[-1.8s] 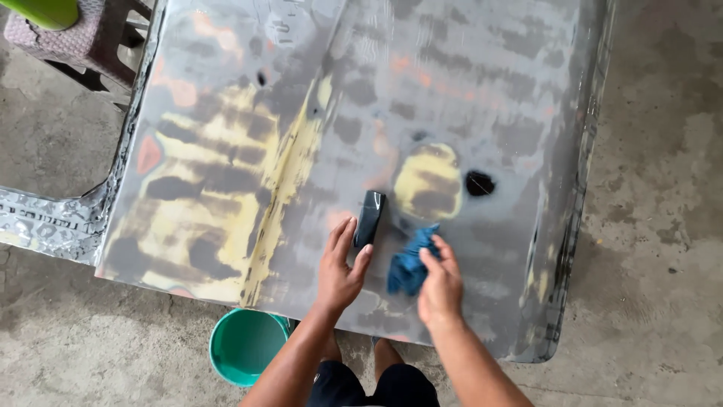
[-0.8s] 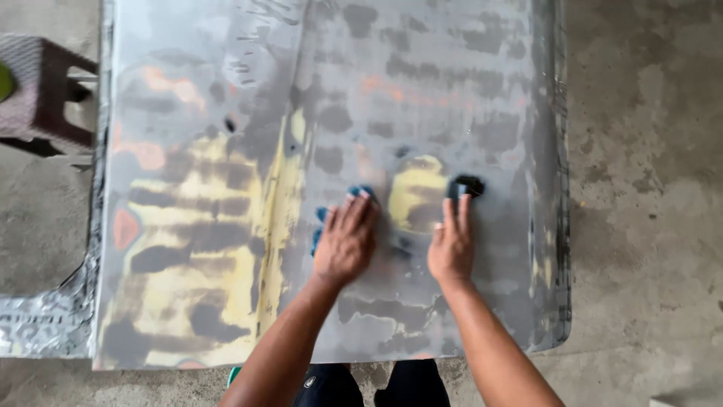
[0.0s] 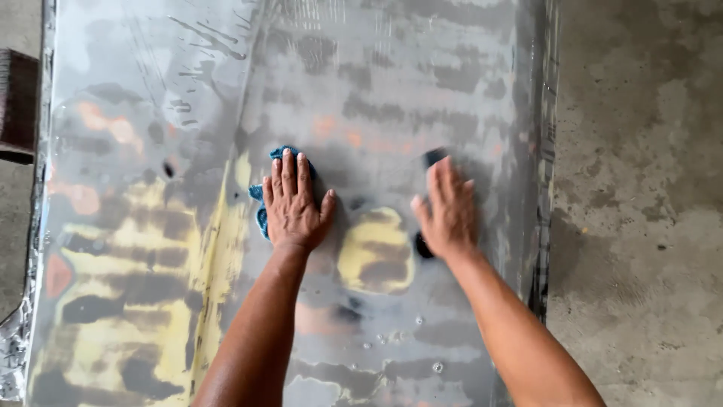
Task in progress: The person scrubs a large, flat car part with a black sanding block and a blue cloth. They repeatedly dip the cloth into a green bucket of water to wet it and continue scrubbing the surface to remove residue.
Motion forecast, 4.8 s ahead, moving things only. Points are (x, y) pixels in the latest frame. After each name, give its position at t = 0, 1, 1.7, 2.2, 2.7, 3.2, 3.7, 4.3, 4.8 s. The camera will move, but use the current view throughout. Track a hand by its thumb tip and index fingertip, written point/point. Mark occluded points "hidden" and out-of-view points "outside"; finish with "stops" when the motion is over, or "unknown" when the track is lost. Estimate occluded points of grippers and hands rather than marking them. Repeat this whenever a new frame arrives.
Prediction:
black sanding block: (438, 166) (472, 117) (428, 116) (430, 109) (439, 116) (433, 111) (402, 78) (326, 93) (405, 62)
blue cloth: (277, 187) (259, 178) (257, 175) (256, 173) (257, 173) (259, 176) (252, 172) stops
left hand: (324, 189)/(293, 152) (305, 170)/(273, 142) (301, 172)/(270, 142) (302, 169)/(269, 140) (304, 170)/(270, 141) (303, 171)/(270, 143) (297, 170)/(268, 141) stops
right hand: (401, 210)/(417, 173) (418, 153)/(450, 121) (360, 169)/(360, 142) (415, 133)/(428, 127) (443, 129)/(449, 113) (423, 131)/(428, 110) (399, 109)/(397, 88) (348, 114)/(342, 104) (379, 99)/(380, 76)

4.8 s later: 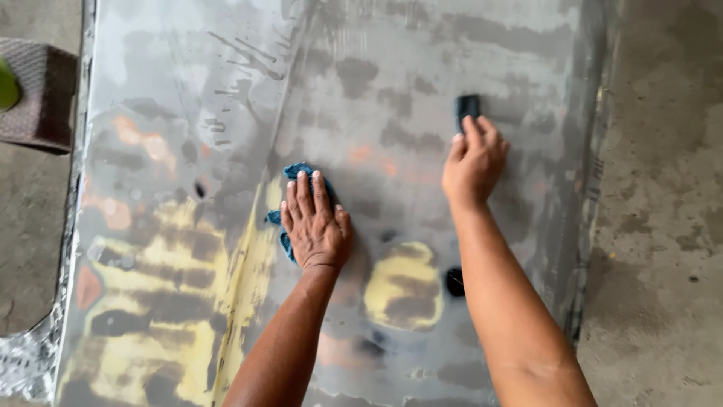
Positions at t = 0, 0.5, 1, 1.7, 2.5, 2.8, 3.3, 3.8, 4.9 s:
black sanding block: (469, 115) (481, 197) (452, 237) (448, 219) (364, 238) (477, 140) (368, 136) (369, 220) (459, 249)
blue cloth: (295, 205) (291, 212) (315, 226) (314, 231) (313, 226) (311, 227) (305, 226) (307, 228) (304, 232)
left hand: (334, 210)/(311, 174) (335, 216)/(312, 180) (353, 238)/(330, 200) (352, 250)/(334, 211) (350, 248)/(331, 209) (348, 249)/(331, 209) (347, 249)/(329, 210) stops
right hand: (434, 147)/(439, 124) (470, 234)/(466, 216) (452, 272)/(448, 253) (460, 246)/(449, 232) (395, 241)/(382, 221) (458, 165)/(458, 140) (382, 169)/(375, 155) (390, 240)/(374, 222) (473, 258)/(469, 253)

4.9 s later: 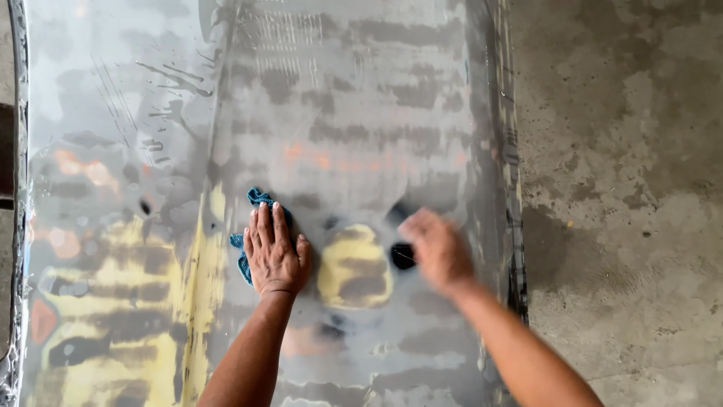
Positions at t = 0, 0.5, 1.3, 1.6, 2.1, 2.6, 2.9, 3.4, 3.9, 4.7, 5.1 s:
black sanding block: (404, 218) (424, 206) (442, 189) (387, 349) (477, 354) (524, 361) (546, 363) (551, 404) (518, 301) outside (509, 295)
blue cloth: (256, 228) (255, 231) (254, 229) (256, 233) (422, 355) (473, 294) (490, 322) (469, 293) (471, 295) (462, 290) (465, 290)
left hand: (299, 238)/(274, 203) (297, 238)/(271, 203) (297, 236)/(271, 202) (298, 240)/(272, 207) (449, 389)/(452, 348) (514, 324)/(517, 291) (544, 358)/(535, 319) (491, 322)/(493, 289) (492, 319)/(479, 282) (487, 309)/(477, 273) (488, 306)/(482, 271)
right hand: (418, 223)/(416, 221) (426, 227)/(422, 213) (445, 215)/(440, 195) (418, 353)/(405, 342) (478, 372)/(484, 352) (518, 378)/(528, 358) (546, 385)/(547, 365) outside/(553, 397) (522, 326)/(524, 307) outside (512, 329)/(513, 308)

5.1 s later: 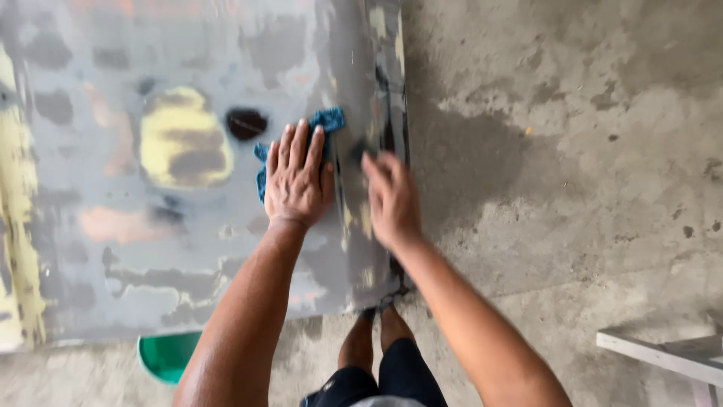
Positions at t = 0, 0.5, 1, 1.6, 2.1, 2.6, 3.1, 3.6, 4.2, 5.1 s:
black sanding block: (364, 155) (371, 131) (367, 168) (345, 149) (372, 151) (418, 218) (438, 207) (448, 217) (380, 256) (389, 144)
blue cloth: (295, 147) (295, 137) (295, 138) (297, 135) (259, 136) (255, 140) (304, 264) (378, 244) (281, 175) (273, 52)
left hand: (327, 165)/(317, 126) (330, 159)/(318, 119) (329, 157)/(319, 118) (324, 163)/(319, 123) (288, 150)/(266, 115) (306, 157)/(282, 118) (322, 287)/(335, 257) (412, 264)/(415, 227) (319, 185)/(296, 148) (313, 56)/(279, 19)
right hand: (370, 193)/(365, 169) (383, 166)/(368, 144) (382, 195)/(367, 178) (369, 183)/(352, 164) (378, 174)/(364, 158) (419, 236)/(415, 223) (435, 220)/(441, 200) (444, 232)/(451, 214) (391, 274)/(388, 252) (392, 165)/(395, 138)

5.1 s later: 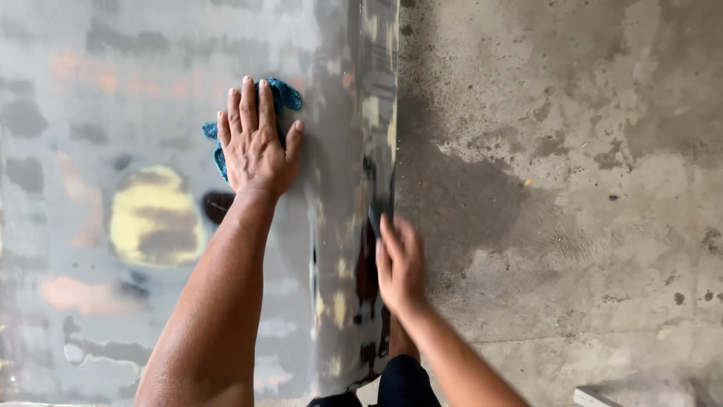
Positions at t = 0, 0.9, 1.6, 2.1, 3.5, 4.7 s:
black sanding block: (377, 220) (370, 178) (372, 164) (381, 214) (345, 216) (327, 189)
blue cloth: (252, 119) (246, 107) (250, 102) (257, 104) (264, 106) (257, 100)
left hand: (299, 125)/(261, 82) (299, 114)/(259, 72) (304, 111)/(267, 66) (306, 113)/(270, 68) (299, 112)/(275, 71) (291, 108)/(273, 68)
right hand: (379, 242)/(384, 216) (378, 198)/(375, 175) (377, 183)/(378, 158) (382, 227)/(384, 203) (361, 225)/(345, 211) (348, 197)/(329, 177)

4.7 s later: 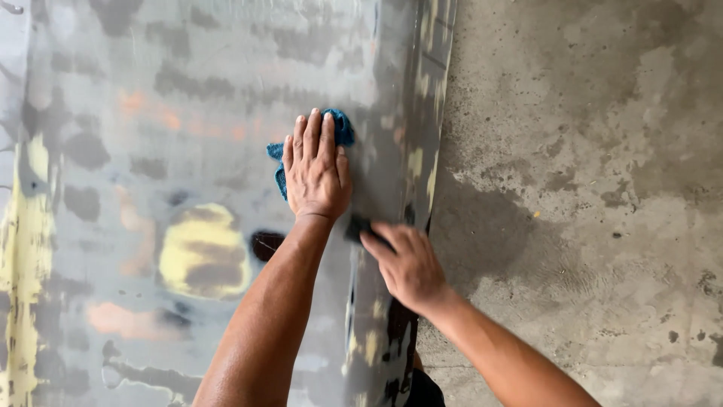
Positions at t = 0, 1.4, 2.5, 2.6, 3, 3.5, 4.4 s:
black sanding block: (364, 232) (361, 236) (410, 288) (406, 286) (412, 276) (410, 283) (265, 376)
blue cloth: (310, 145) (312, 141) (332, 337) (321, 316) (331, 233) (355, 404) (144, 357)
left hand: (340, 155)/(328, 118) (342, 149)/(326, 111) (375, 365)/(384, 324) (364, 345)/(374, 306) (378, 264)/(377, 221) outside (188, 373)/(163, 336)
right hand: (382, 241)/(367, 221) (383, 235)/(366, 221) (406, 300)/(416, 280) (402, 299)/(412, 279) (408, 288)/(417, 267) (412, 296)/(416, 274) (291, 385)/(277, 369)

